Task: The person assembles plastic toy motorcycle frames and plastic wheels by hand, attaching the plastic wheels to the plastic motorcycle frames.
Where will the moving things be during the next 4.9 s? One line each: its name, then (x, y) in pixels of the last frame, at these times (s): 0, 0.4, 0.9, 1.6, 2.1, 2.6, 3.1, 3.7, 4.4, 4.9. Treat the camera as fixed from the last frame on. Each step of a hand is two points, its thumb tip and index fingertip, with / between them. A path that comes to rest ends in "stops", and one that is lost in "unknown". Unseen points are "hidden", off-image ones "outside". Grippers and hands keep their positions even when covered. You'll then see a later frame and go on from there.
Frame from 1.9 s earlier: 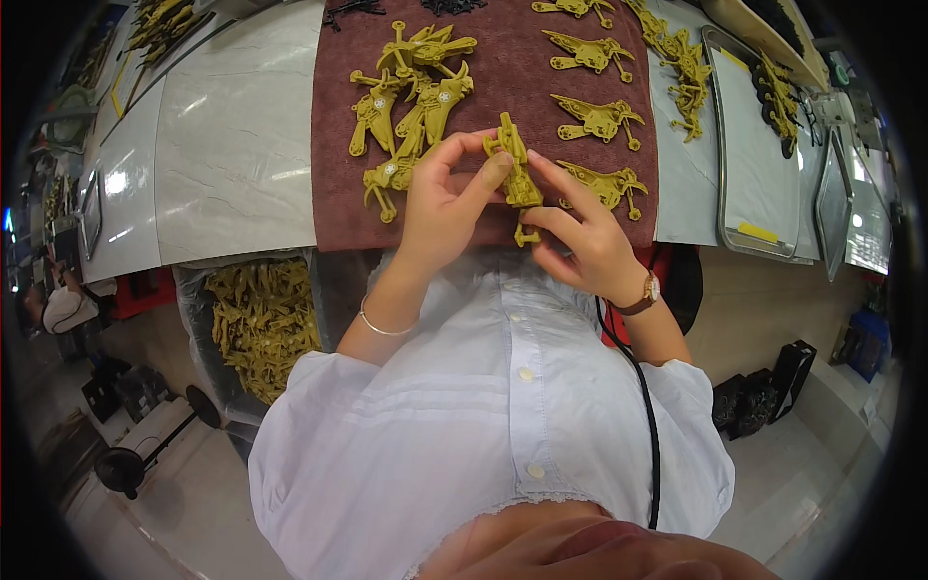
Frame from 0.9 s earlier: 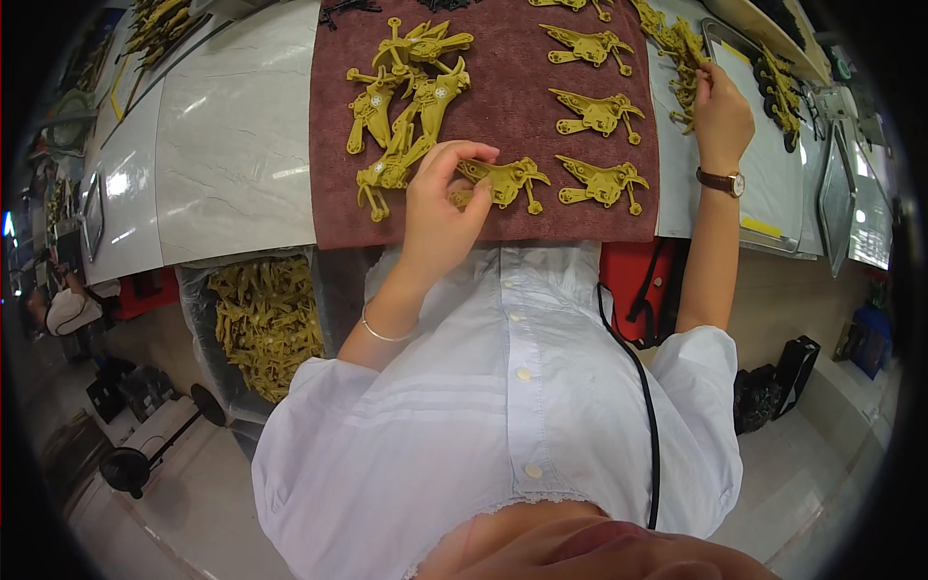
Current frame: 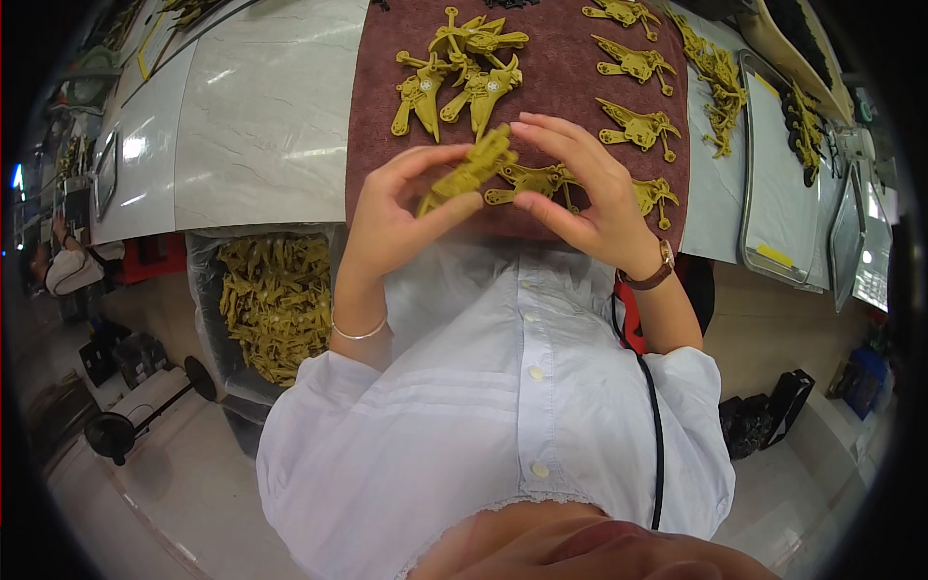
yellow motorcycle frame half: (464, 174) (485, 157) (468, 167) (407, 179) (394, 176) stops
yellow motorcycle frame half: (473, 168) (497, 163) (484, 181) (730, 73) (724, 84) hidden hidden hidden hidden hidden
yellow motorcycle frame half: (484, 93) (484, 93) (484, 93) (484, 93) (484, 93) (527, 78) (570, 196) (504, 144) (488, 143) (514, 108)
yellow motorcycle frame half: (489, 87) (489, 87) (489, 87) (489, 87) (489, 87) (531, 72) (581, 196) (515, 147) (506, 158) (715, 69)
left hand: (467, 195)/(462, 145) (497, 178)/(480, 125) (457, 167)/(460, 145) (376, 173)/(365, 160) (395, 154)/(364, 124) (447, 134)/(440, 112) (551, 207)/(562, 147) (496, 137)/(479, 108) (467, 133)/(479, 104) (473, 88)/(466, 74)
right hand: (528, 201)/(519, 140) (525, 228)/(514, 165) (503, 237)/(507, 226) (726, 91)/(730, 93) (556, 91)/(567, 63) (560, 84)/(560, 71) (577, 137)/(561, 140) (536, 216)/(521, 192) (528, 191)/(537, 155) (730, 75)/(733, 54)

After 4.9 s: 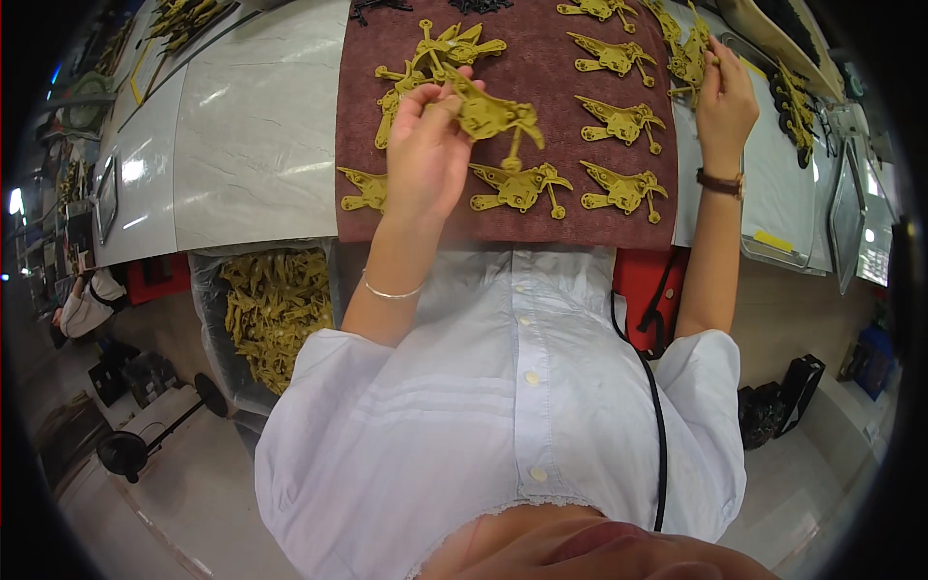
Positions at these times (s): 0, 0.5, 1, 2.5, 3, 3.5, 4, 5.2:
yellow motorcycle frame half: (490, 115) (512, 110) (505, 103) hidden (515, 101) stops
yellow motorcycle frame half: (461, 49) (461, 49) (461, 49) (460, 79) (477, 27) (631, 99) (748, 215) (711, 80)
yellow motorcycle frame half: (465, 45) (465, 45) (465, 45) (467, 78) (487, 26) (641, 92) (754, 213) (717, 81)
yellow motorcycle frame half: (434, 55) (434, 55) (434, 55) (434, 55) (432, 58) (550, 70) (728, 229) (704, 187)
left hand: (449, 98)/(441, 85) (501, 107)/(462, 77) (445, 68)/(424, 26) (363, 84)/(370, 56) (413, 90)/(417, 72) (483, 65)/(504, 75) (577, 121)/(594, 110) (526, 176)/(542, 149)
right hand: (709, 59)/(710, 38) (613, 55)/(610, 23) (536, 118)/(513, 85) (468, 97)/(447, 59) (490, 36)/(476, 6) (610, 64)/(608, 43) (742, 190)/(746, 189) (701, 95)/(724, 88)

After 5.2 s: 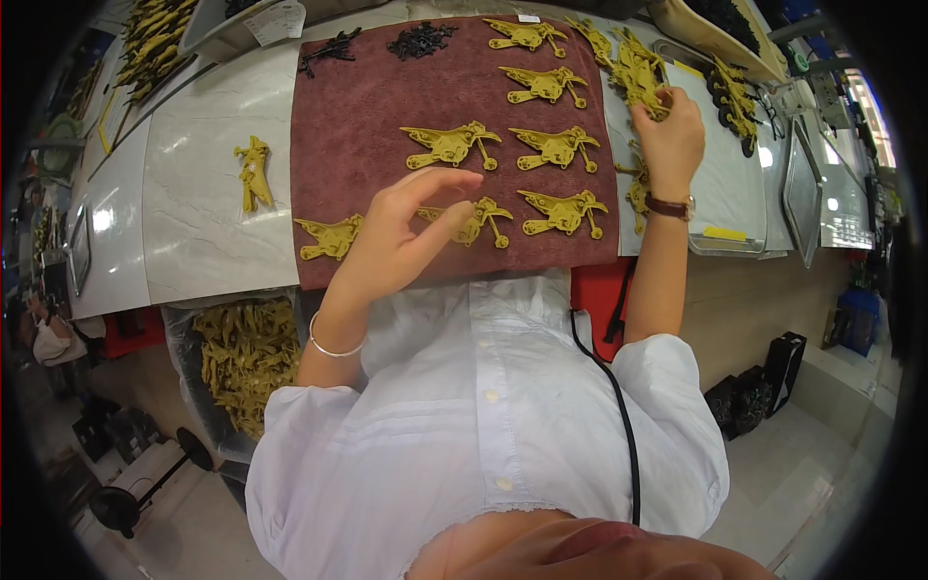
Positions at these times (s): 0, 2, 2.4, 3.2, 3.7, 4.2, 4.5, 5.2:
yellow motorcycle frame half: (254, 173) (254, 173) (254, 173) (254, 173) (254, 173) (254, 173) (253, 166) (326, 166)
yellow motorcycle frame half: (257, 168) (257, 168) (257, 168) (257, 168) (257, 168) (257, 168) (255, 161) (329, 162)
yellow motorcycle frame half: (645, 90) (482, 260) (433, 215) (407, 174) (440, 75) (434, 83) stops
yellow motorcycle frame half: (651, 90) (488, 254) (446, 230) (648, 119) (646, 155) (637, 144) hidden hidden
left hand: (464, 212)/(478, 185) (436, 200)/(511, 220) (421, 213)/(427, 190) (360, 152)/(381, 127) (415, 70)/(412, 67) (367, 121)/(351, 92) (266, 177)/(238, 164) (330, 182)/(341, 148)
right hand: (637, 106)/(659, 96) (551, 253)/(528, 255) (470, 270)/(470, 256) (638, 165)/(651, 131) (657, 184)/(665, 152) (524, 222)/(535, 174) (474, 245)/(469, 205) (467, 239)/(463, 189)

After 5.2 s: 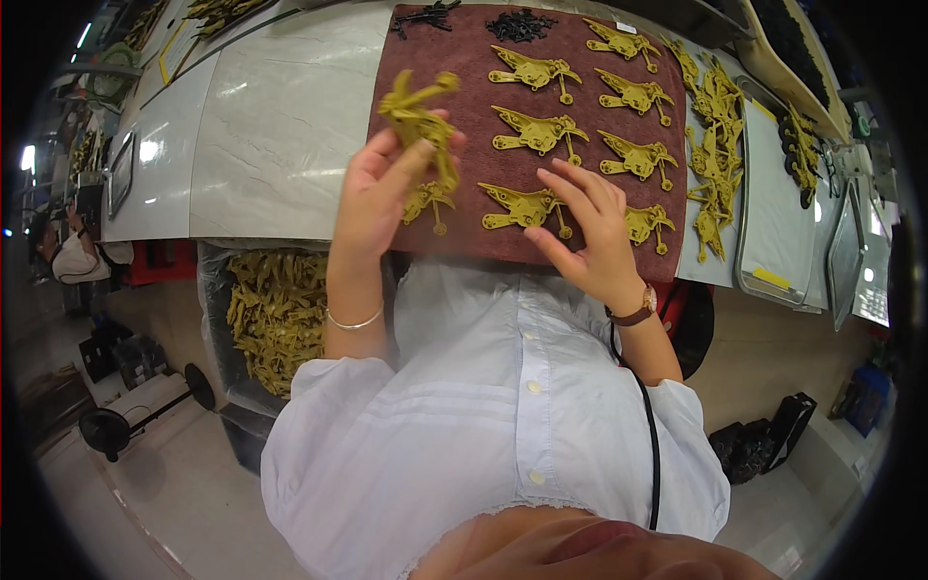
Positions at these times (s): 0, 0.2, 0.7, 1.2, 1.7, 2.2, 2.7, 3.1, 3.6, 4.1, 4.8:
yellow motorcycle frame half: (416, 128) (533, 202) (531, 206) (514, 186) (524, 174) (493, 157) (420, 104) stops
yellow motorcycle frame half: (422, 123) (542, 195) (542, 204) (530, 196) (544, 189) (669, 139) (723, 145) (729, 139) hidden hidden hidden
bunch of black plastic rods: (426, 16) (426, 16) (426, 16) (426, 16) (426, 16) (426, 16) (426, 16) (440, 14) (427, 14) (405, 7) (440, 25)
left hand: (419, 143)/(433, 113) (508, 204)/(526, 157) (489, 176)/(510, 138) (507, 184)/(518, 156) (519, 175)/(522, 156) (458, 129)/(455, 119) (404, 81)/(374, 61) (447, 26)/outside (437, 23)/(432, 12) (395, 4)/outside (431, 27)/(426, 18)
right hand: (541, 229)/(547, 179) (585, 203)/(573, 162) (587, 244)/(576, 224) (543, 244)/(542, 203) (565, 226)/(562, 190) (667, 193)/(676, 164) (722, 181)/(727, 148) (671, 133)/(674, 102) (504, 26)/(488, 28) (499, 6)/(482, 13) outside/(454, 20)

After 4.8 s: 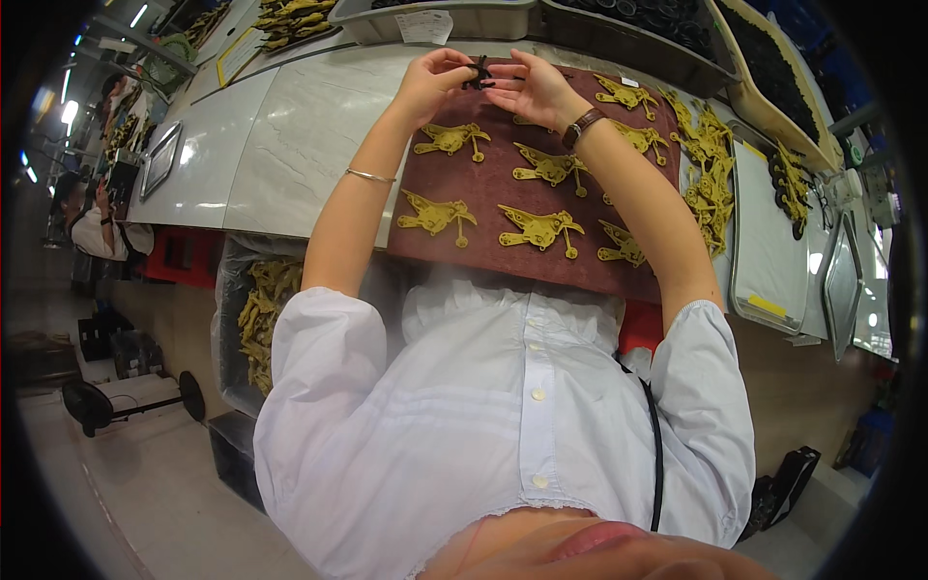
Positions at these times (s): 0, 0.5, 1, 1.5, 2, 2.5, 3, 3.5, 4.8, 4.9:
yellow motorcycle frame half: (436, 215) (436, 215) (436, 215) (436, 215) (436, 215) (436, 215) (436, 215) (436, 215) (438, 197) (444, 184)
bunch of black plastic rods: (480, 72) (493, 76) (506, 83) (517, 89) hidden hidden hidden hidden (497, 144) (493, 145)
black plastic rod: hidden hidden hidden (473, 72) (472, 125) stops
left hand: (472, 74)/(469, 66) (479, 69)/(481, 59) (481, 83)/(484, 62) (441, 92)/(446, 82) (465, 121)/(461, 113) (457, 130)/(468, 116) (449, 145)/(478, 122) (451, 146)/(479, 121) (427, 213)/(440, 178) (442, 206)/(449, 167)
right hand: (512, 53)/(490, 70) (486, 53)/(479, 65) (488, 57)/(474, 65) (493, 69)/(489, 84) (481, 162)/(462, 143) (481, 173)/(463, 148) (480, 176)/(463, 150) (478, 177)/(462, 150) (482, 185)/(474, 175) (477, 184)/(470, 174)

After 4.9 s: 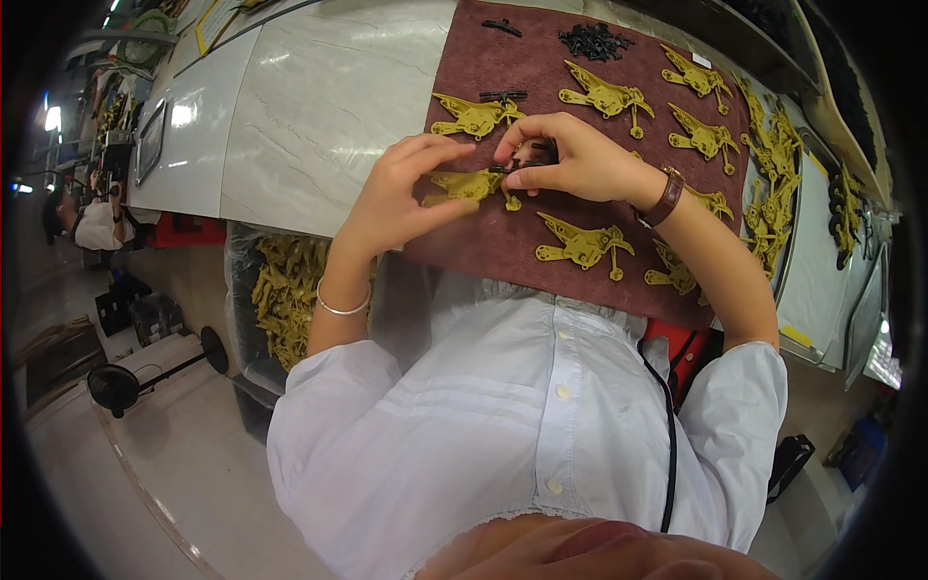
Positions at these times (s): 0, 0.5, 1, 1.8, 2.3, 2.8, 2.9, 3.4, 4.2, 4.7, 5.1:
yellow motorcycle frame half: (470, 184) (473, 202) stops
bunch of black plastic rods: (538, 151) (542, 144) (534, 156) (567, 135) (591, 119) (648, 124) (649, 118) (670, 118) hidden hidden hidden
black plastic rod: (503, 170) (515, 160) (505, 169) (486, 178) (508, 177) hidden hidden hidden hidden hidden hidden
black plastic rod: hidden hidden hidden hidden hidden (622, 115) (615, 104) (630, 90) (617, 82) (626, 81) (634, 86)
left hand: (467, 209)/(475, 159) (460, 225)/(480, 185) (452, 222)/(467, 186) (452, 221)/(458, 180) (454, 218)/(486, 178) (513, 169)/(545, 122) (579, 134)/(598, 98) (616, 97)/(614, 87) (583, 106)/(587, 81) (584, 101)/(591, 79) (603, 105)/(618, 83)
right hand: (511, 184)/(503, 167) (515, 173)/(520, 161) (520, 185)/(523, 169) (500, 177)/(502, 167) (566, 158)/(538, 142) (625, 107)/(618, 107) (630, 88)/(621, 94) (648, 87)/(638, 95) (627, 93)/(630, 91) (649, 78)/(653, 80) (648, 85)/(645, 79)

